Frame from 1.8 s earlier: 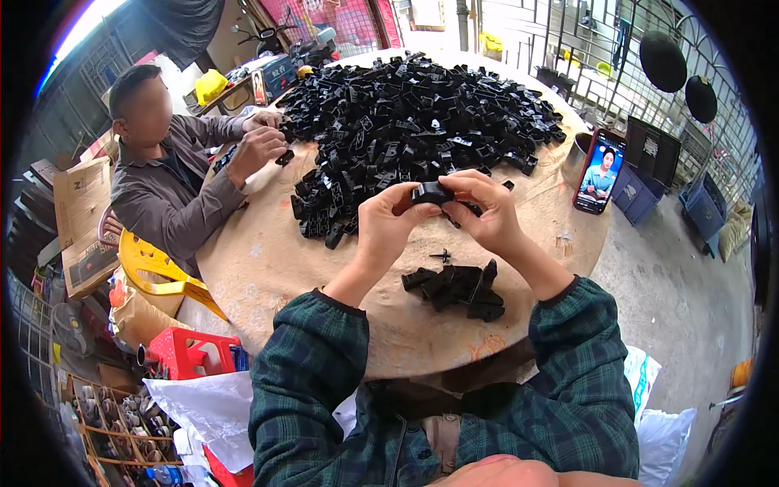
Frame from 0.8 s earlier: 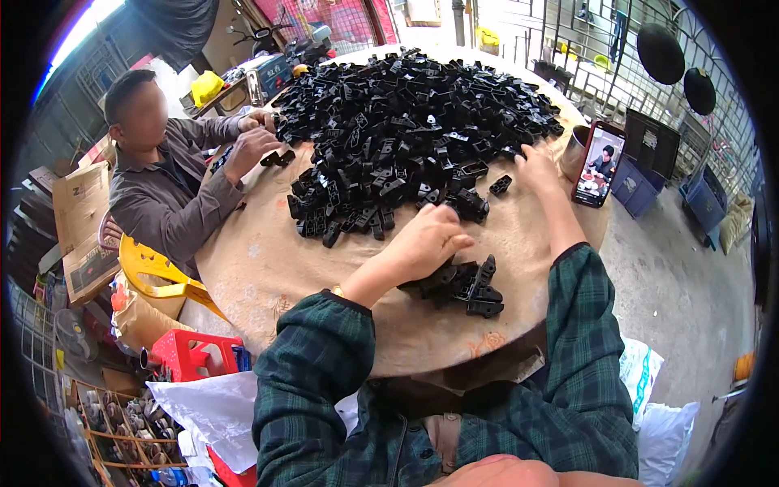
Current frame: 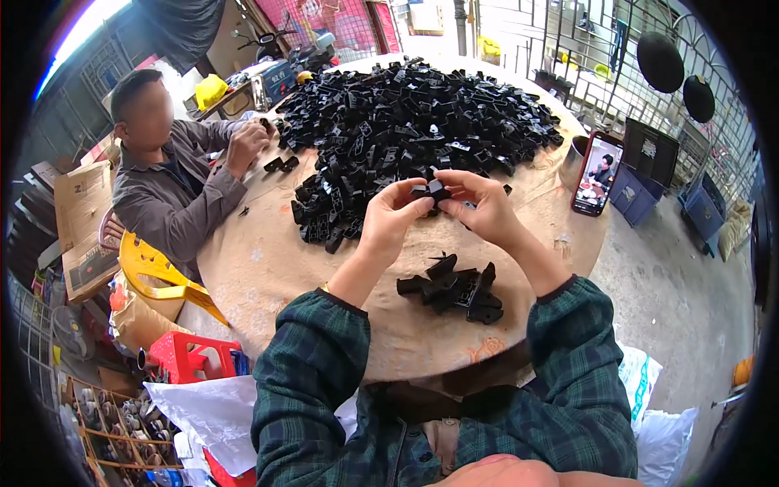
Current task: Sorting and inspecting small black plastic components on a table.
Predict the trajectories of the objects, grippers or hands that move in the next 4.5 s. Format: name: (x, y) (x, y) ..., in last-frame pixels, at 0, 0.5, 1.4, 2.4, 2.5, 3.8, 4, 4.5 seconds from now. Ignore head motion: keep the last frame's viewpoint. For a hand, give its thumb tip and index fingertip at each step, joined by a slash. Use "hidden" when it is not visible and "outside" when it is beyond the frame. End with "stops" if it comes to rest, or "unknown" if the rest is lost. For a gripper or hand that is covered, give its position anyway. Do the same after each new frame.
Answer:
black plastic clip: (435, 190) (439, 191) (442, 195) (442, 226) (444, 236) (436, 266) stops
left hand: (429, 203)/(426, 185) (433, 206)/(433, 187) (434, 210)/(430, 185) (436, 223)/(438, 208) (442, 233)/(443, 220) (431, 199)/(426, 185) (431, 200)/(425, 185) (423, 194)/(419, 184)
right hand: (443, 204)/(436, 176) (445, 197)/(440, 168) (456, 174)/(452, 196) (473, 175)/(468, 173) (484, 175)/(482, 169) (449, 202)/(443, 180) (448, 203)/(442, 180) (435, 216)/(437, 188)

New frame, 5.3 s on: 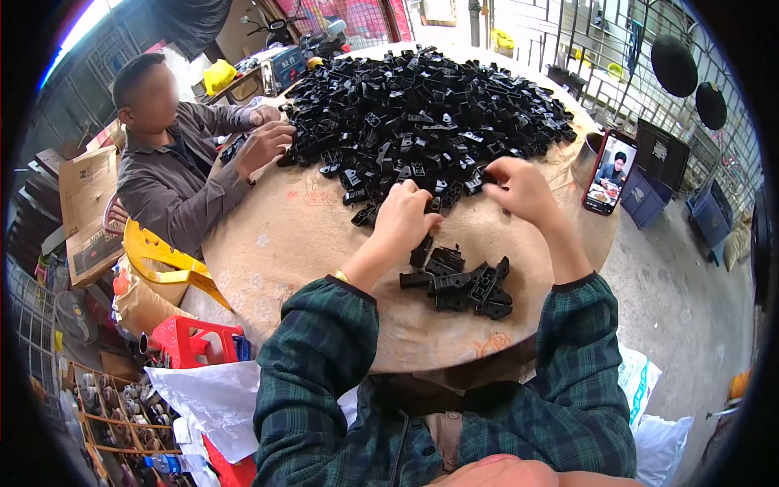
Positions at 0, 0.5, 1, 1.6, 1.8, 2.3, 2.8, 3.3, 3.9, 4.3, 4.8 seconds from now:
black plastic clip: hidden (486, 183) (454, 207) (451, 182) (449, 181) (449, 185) (432, 194) (478, 261) (479, 251) stops
black plastic clip: hidden hidden hidden hidden hidden hidden hidden hidden (478, 170) (457, 183) (457, 188)
left hand: (439, 215)/(430, 200) (444, 207)/(440, 184) (435, 182)/(451, 205) (438, 189)/(441, 171) (440, 190)/(441, 170) (438, 185)/(441, 169) (443, 188)/(442, 172) (486, 272)/(491, 247) (452, 201)/(447, 182) (449, 193)/(446, 172) (446, 194)/(447, 173)
right hand: (490, 190)/(491, 174) (492, 189)/(484, 174) (466, 212)/(459, 194) (465, 189)/(458, 168) (463, 190)/(458, 168) (459, 197)/(457, 174) (504, 151)/(505, 135) (499, 169)/(499, 153) (475, 181)/(469, 158) (457, 189)/(453, 169) (462, 183)/(459, 166)

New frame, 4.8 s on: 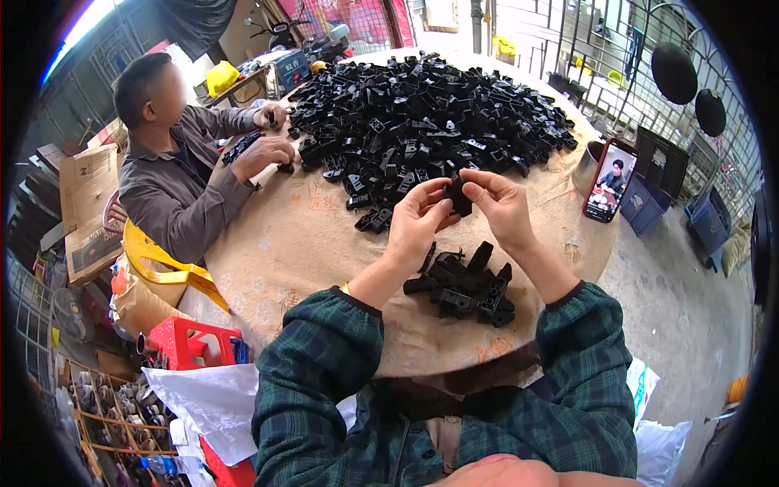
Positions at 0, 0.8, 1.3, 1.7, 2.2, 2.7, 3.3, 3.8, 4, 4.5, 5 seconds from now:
black plastic clip: (459, 195) (452, 197) (449, 195) (455, 200) (447, 257) hidden hidden hidden hidden hidden hidden
black plastic clip: hidden hidden hidden hidden hidden (443, 215) (436, 205) (424, 192) (411, 196) (419, 215) (410, 229)
left hand: (448, 201)/(449, 180) (447, 194)/(447, 176) (445, 197)/(446, 172) (449, 203)/(454, 182) (441, 259)/(447, 242) (386, 202)/(386, 200) (394, 220)/(384, 211) (397, 196)/(396, 183) (396, 194)/(406, 187) (398, 196)/(413, 210) (406, 205)/(422, 227)
right hand: (465, 190)/(461, 174) (452, 207)/(456, 175) (455, 217)/(448, 194) (457, 216)/(455, 199) (467, 198)/(460, 187) (453, 225)/(447, 209) (443, 212)/(440, 198) (436, 204)/(429, 184) (436, 210)/(421, 189) (434, 218)/(419, 199) (430, 229)/(412, 210)

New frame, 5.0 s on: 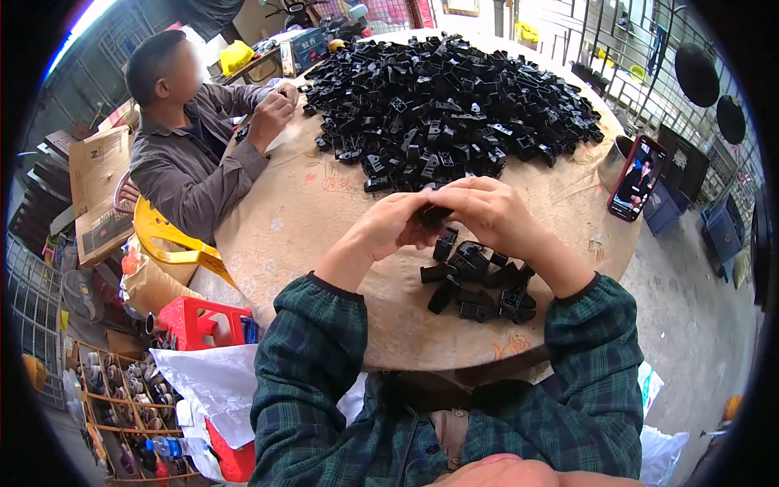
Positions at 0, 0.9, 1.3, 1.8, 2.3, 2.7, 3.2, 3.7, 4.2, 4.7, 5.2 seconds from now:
black plastic clip: (431, 215) (470, 259) (482, 261) (482, 261) (482, 261) hidden hidden hidden hidden hidden hidden
black plastic clip: hidden hidden (508, 143) (476, 153) (467, 167) (456, 182) (450, 186) (445, 186) (447, 196) hidden hidden
black plastic clip: hidden hidden hidden hidden hidden hidden hidden hidden hidden (517, 145) (457, 181)
small black plastic part: hidden hidden hidden hidden hidden hidden hidden hidden hidden (412, 191) (432, 203)
left hand: (428, 190)/(444, 213) (477, 264)/(481, 237) (455, 215)/(444, 195) (446, 216)/(469, 197) (437, 178)/(444, 161) (447, 188)/(446, 165) (441, 198)/(442, 176) (452, 198)/(449, 174) (454, 212)/(455, 175) (415, 194)/(428, 184) (440, 211)/(433, 196)
right hand: (454, 217)/(436, 196) (491, 153)/(500, 136) (505, 143)/(503, 130) (488, 156)/(476, 146) (478, 168)/(463, 163) (467, 182)/(454, 177) (475, 184)/(463, 172) (465, 199)/(456, 171) (495, 149)/(482, 139) (526, 153)/(522, 136) (473, 166)/(467, 170)

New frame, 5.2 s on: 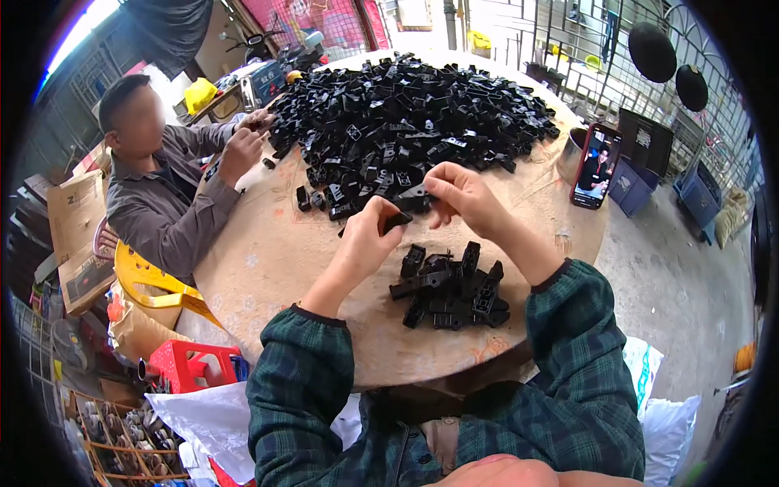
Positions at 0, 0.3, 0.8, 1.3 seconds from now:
black plastic clip: (415, 197) (401, 206) stops
small black plastic part: (396, 222) (389, 210) (396, 206) (398, 205)
left hand: (403, 228)/(396, 214) (404, 217)/(398, 199) (402, 216)/(397, 193) (399, 215)/(398, 190)
right hand: (428, 181)/(424, 185) (415, 197)/(410, 198) (417, 200)/(415, 207) (423, 204)/(428, 204)

